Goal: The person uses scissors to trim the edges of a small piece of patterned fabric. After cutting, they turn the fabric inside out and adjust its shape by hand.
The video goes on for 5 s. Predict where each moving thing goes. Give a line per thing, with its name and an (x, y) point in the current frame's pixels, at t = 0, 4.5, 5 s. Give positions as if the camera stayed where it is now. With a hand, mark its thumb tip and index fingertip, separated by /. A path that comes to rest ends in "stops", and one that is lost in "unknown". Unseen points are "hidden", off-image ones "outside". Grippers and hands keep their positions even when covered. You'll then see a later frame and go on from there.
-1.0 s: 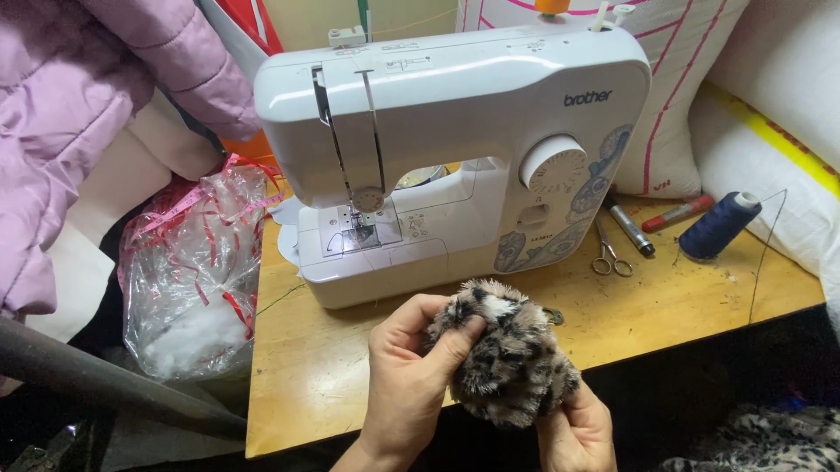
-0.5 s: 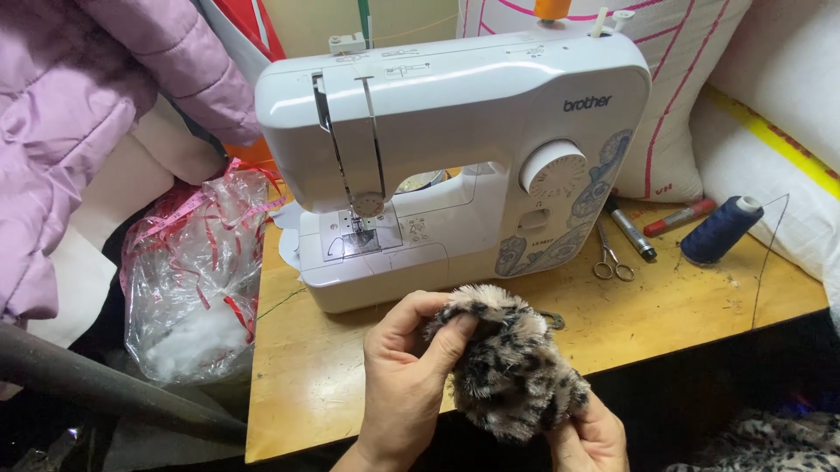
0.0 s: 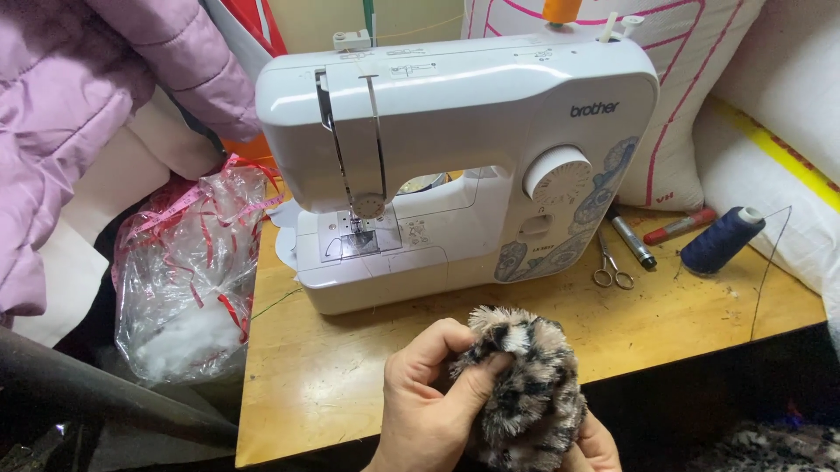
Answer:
leopard-print furry fabric piece: (522, 389) (502, 376) (505, 356)
left hand: (507, 356)/(495, 353) (454, 309)/(445, 305) (443, 299)/(438, 282)

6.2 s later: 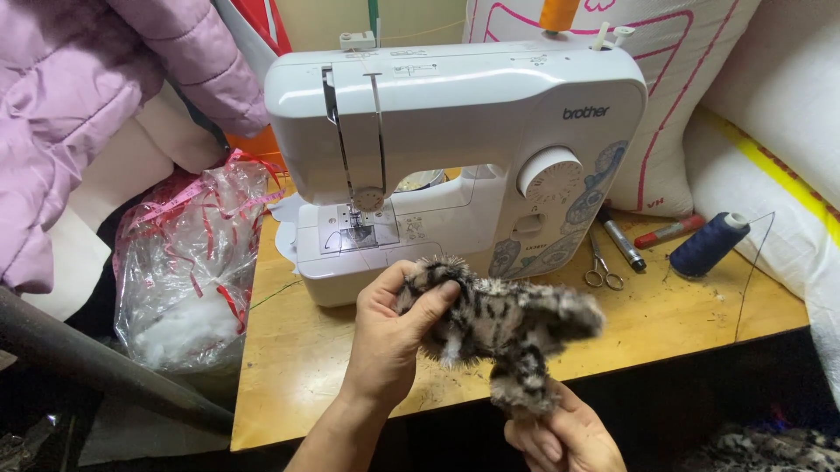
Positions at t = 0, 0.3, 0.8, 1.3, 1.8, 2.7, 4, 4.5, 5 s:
leopard-print furry fabric piece: (503, 325) (494, 333) (523, 352) (531, 368) (518, 361) (524, 363) (532, 359) (529, 365) (524, 367)
left hand: (455, 287)/(444, 290) (459, 290)/(457, 281) (507, 333)/(505, 313) (506, 334)/(503, 326) (472, 310)/(466, 329) (466, 311)/(468, 302) (471, 327)/(470, 316) (490, 329)/(482, 303) (482, 315)/(477, 324)
right hand: (537, 402)/(513, 384) (537, 401)/(515, 388) (543, 398)/(536, 352) (537, 392)/(532, 365) (546, 401)/(542, 359) (557, 409)/(552, 363) (569, 405)/(556, 359) (561, 411)/(545, 361) (555, 413)/(539, 366)

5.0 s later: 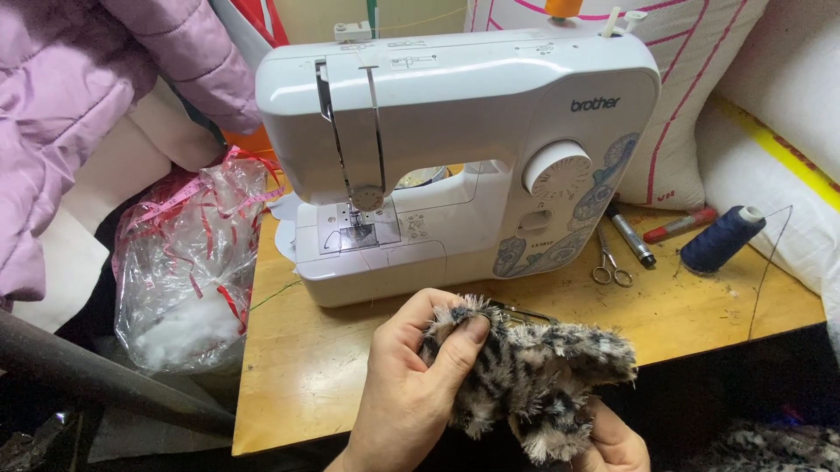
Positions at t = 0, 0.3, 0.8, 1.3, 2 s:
leopard-print furry fabric piece: (529, 374) (531, 375) (549, 387) stops
left hand: (484, 322)/(479, 331) (496, 337)/(487, 332) (502, 351)/(487, 350) (513, 360)/(505, 356) (499, 352)/(487, 362)
right hand: (561, 420)/(545, 369) (564, 426)/(551, 373) (560, 431)/(545, 393) (598, 380)/(521, 351) (550, 426)/(541, 415)

